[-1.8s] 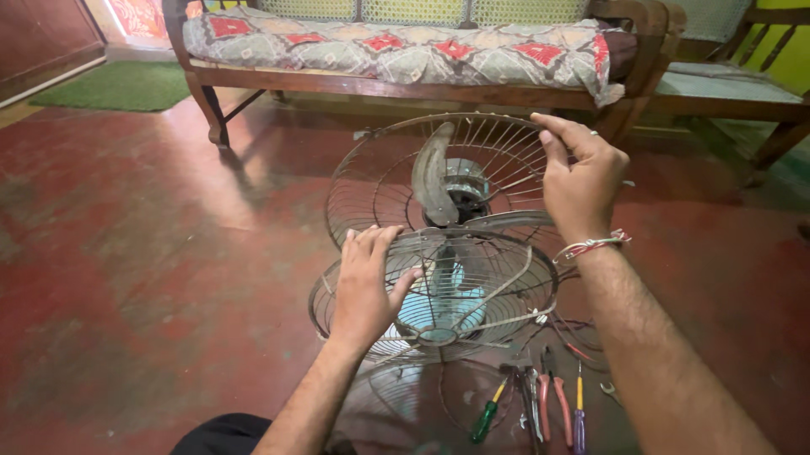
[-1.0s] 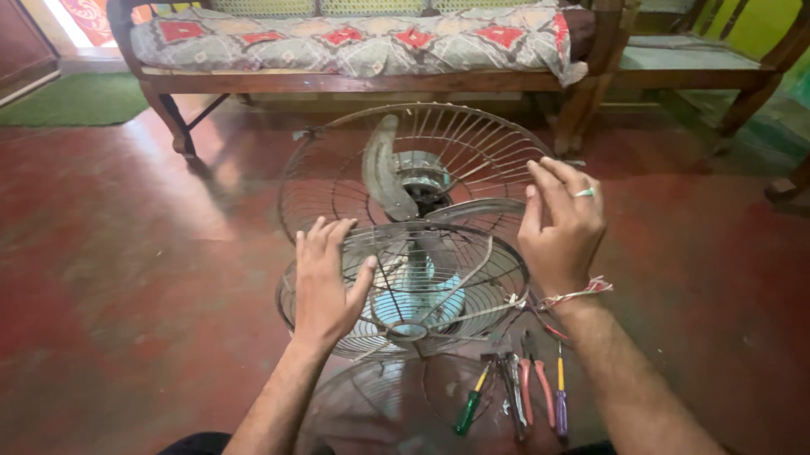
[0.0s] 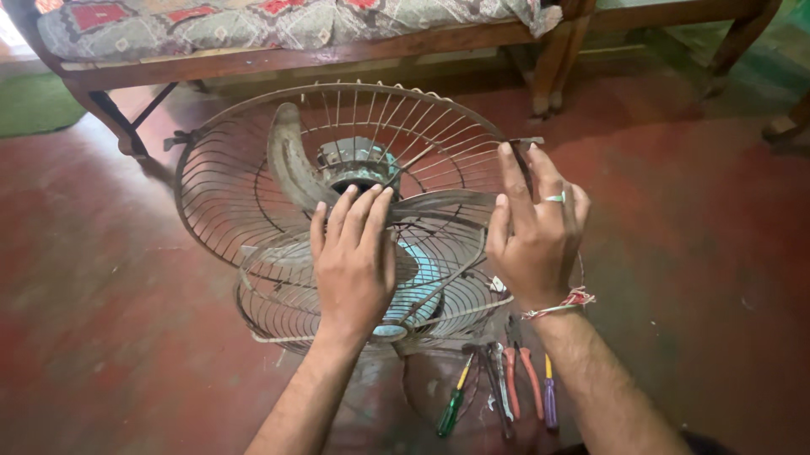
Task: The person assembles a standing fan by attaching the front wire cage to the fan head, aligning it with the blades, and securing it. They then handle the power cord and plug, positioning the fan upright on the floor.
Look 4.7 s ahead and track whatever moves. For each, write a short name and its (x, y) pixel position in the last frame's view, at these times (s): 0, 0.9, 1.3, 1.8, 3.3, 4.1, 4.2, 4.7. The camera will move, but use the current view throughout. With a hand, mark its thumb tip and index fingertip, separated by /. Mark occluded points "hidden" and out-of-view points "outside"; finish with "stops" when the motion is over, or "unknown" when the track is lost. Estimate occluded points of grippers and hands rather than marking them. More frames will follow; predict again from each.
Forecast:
front wire fan cage: (390, 284) (388, 278) (386, 277) (387, 279) (371, 301) (391, 281) stops
left hand: (385, 234)/(384, 188) (378, 233)/(374, 186) (379, 234)/(375, 186) (376, 234)/(370, 188) (231, 304)/(218, 284) (244, 314)/(219, 298) (242, 312)/(224, 299) (234, 317)/(226, 298)
right hand: (503, 199)/(506, 147) (514, 209)/(522, 162) (529, 199)/(532, 188) (539, 207)/(530, 200) (513, 254)/(513, 246) (531, 251)/(530, 245) stops

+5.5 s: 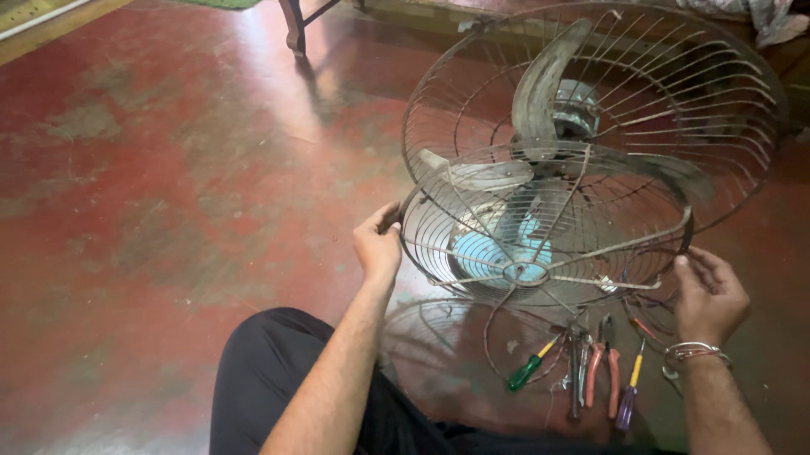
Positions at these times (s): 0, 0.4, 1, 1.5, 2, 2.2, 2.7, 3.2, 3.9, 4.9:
front wire fan cage: (542, 224) (541, 222) (551, 203) (547, 150) (558, 139) (561, 142) (567, 147) (565, 153) (568, 160) (577, 155)
left hand: (395, 225)/(400, 203) (403, 230)/(398, 202) (408, 208)/(397, 172) (391, 155)/(378, 118) (398, 156)/(385, 119) (403, 160)/(391, 128) (404, 170)/(391, 139) (406, 182)/(390, 150) (416, 183)/(401, 154) (588, 168)/(576, 86)
right hand: (681, 261)/(692, 249) (671, 261)/(687, 251) (710, 246)/(729, 238) (736, 190)/(759, 182) (769, 167)/(795, 162) (769, 154)/(808, 155) (764, 155)/(807, 145) (757, 161)/outside (763, 161)/outside (766, 149)/outside

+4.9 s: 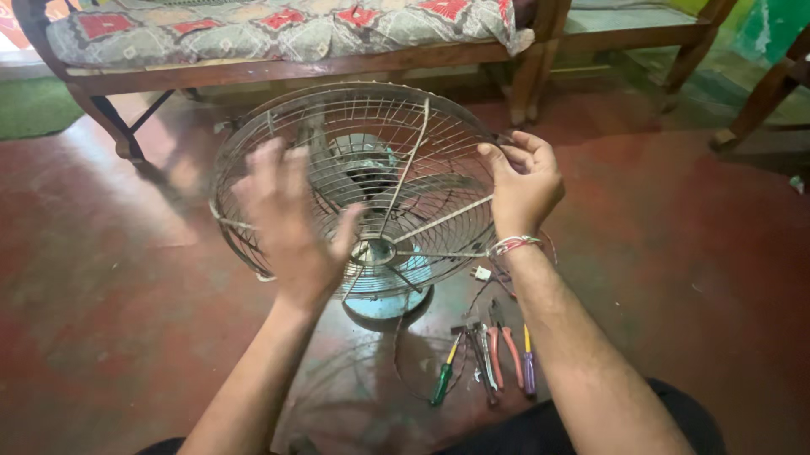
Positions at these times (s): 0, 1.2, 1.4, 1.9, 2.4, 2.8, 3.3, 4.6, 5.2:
left hand: (356, 211)/(297, 159) (423, 149)/(451, 92) (430, 143)/(425, 80) (374, 112)/(391, 81) (359, 106)/(399, 78) (370, 105)/(394, 81) (374, 108)/(391, 81) (372, 116)/(403, 84) (367, 113)/(401, 82)
right hand: (484, 148)/(513, 139) (486, 154)/(511, 144) (485, 154)/(509, 146) (485, 155)/(507, 146) (501, 153)/(509, 140) (499, 155)/(504, 150) (502, 157)/(506, 140) (502, 149)/(501, 138) (485, 159)/(503, 142)

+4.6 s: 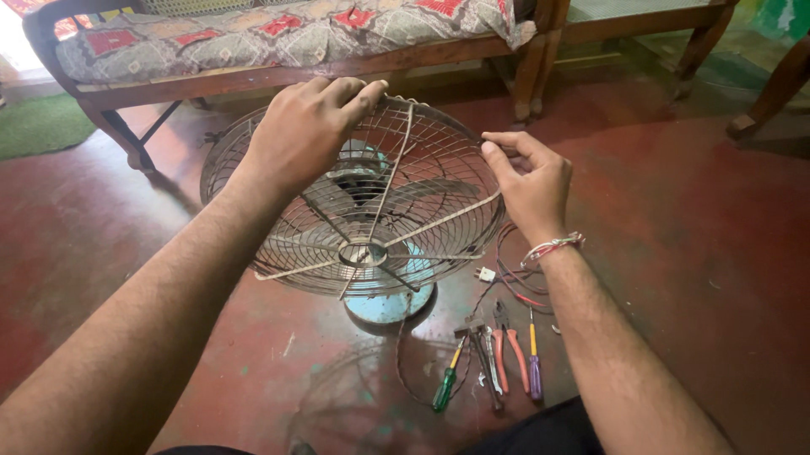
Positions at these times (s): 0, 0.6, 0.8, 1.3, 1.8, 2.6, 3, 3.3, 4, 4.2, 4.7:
front wire fan cage: (358, 202) (354, 204) (356, 202) (349, 206) (344, 214) (339, 217) (327, 219) stops
left hand: (349, 116)/(381, 81) (345, 113)/(379, 79) (350, 113)/(379, 78) (351, 114)/(374, 74) (360, 109)/(355, 85) (213, 165)/(204, 157) (207, 165)/(209, 162) (206, 165)/(203, 162) (214, 157)/(210, 116) (215, 153)/(214, 118) (223, 127)/(223, 122)
right hand: (490, 146)/(489, 134) (472, 157)/(490, 139) (477, 155)/(490, 145) (419, 113)/(422, 82) (369, 98)/(371, 85) (380, 99)/(383, 95) (247, 139)/(247, 120) (223, 138)/(230, 135) (238, 117)/(230, 114) (270, 155)/(272, 116) (261, 147)/(256, 117)

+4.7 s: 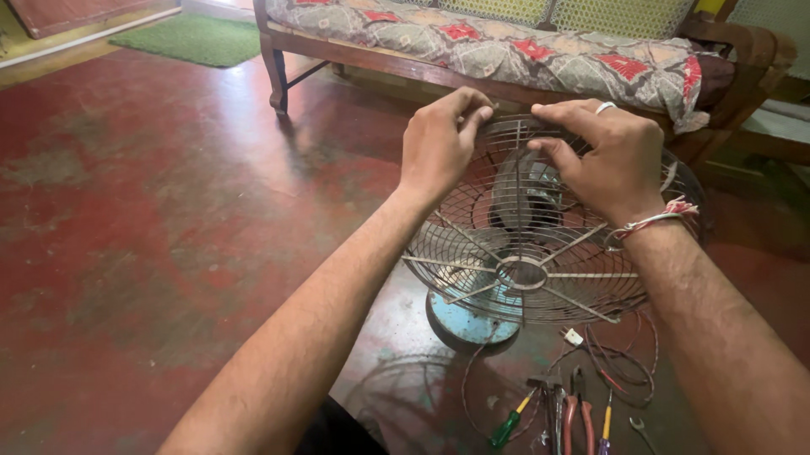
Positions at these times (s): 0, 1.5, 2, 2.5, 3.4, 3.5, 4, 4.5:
front wire fan cage: (542, 226) (545, 227) (539, 228) (532, 216) (513, 225) (513, 226) (521, 225) (522, 226)
left hand: (487, 109)/(485, 104) (477, 120)/(491, 109) (500, 114)/(486, 118) (448, 125)/(439, 129) (401, 253)/(404, 233) (402, 250)/(405, 231) (398, 243)/(404, 235) (399, 241)/(404, 231)
right hand: (526, 141)/(539, 114) (528, 134)/(544, 116) (521, 133)/(539, 118) (530, 148)/(545, 119) (414, 279)/(417, 272) (413, 279)/(417, 273) (432, 267)/(424, 264) (437, 263)/(433, 251)

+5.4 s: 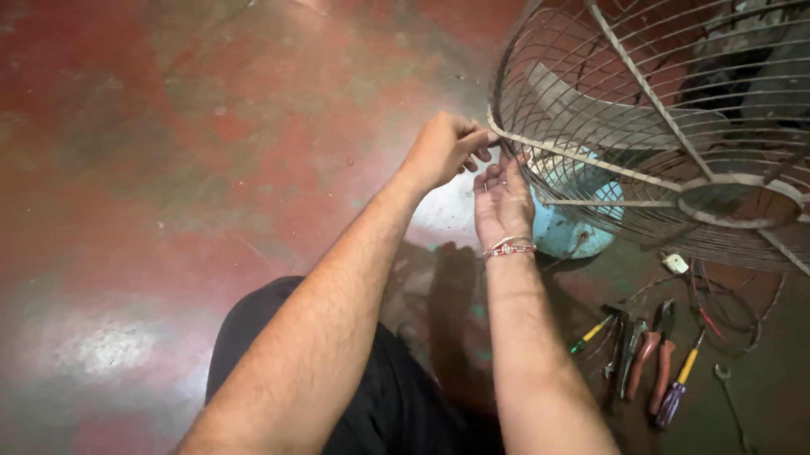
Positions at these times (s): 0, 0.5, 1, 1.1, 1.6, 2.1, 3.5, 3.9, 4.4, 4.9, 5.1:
front wire fan cage: (702, 136) (702, 134) (704, 134) (702, 132) (706, 135) (713, 141) (620, 123) (616, 122) (609, 130) (599, 133) (599, 136)
left hand: (489, 137)/(490, 143) (484, 134)/(483, 104) (478, 122)/(490, 123) (490, 138)/(501, 133) (513, 126)/(491, 150) (511, 131)/(492, 151) (674, 259)/(654, 253) (675, 263)/(660, 249) (660, 256)/(655, 241) (648, 250)/(646, 235) (654, 244)/(645, 244)
right hand: (517, 160)/(513, 152) (517, 161)/(513, 155) (519, 159)/(511, 151) (517, 158)/(505, 148) (516, 158)/(502, 143) (515, 163)/(503, 147) (697, 256)/(695, 247) (677, 254)/(676, 249) (684, 255)/(692, 248) stops

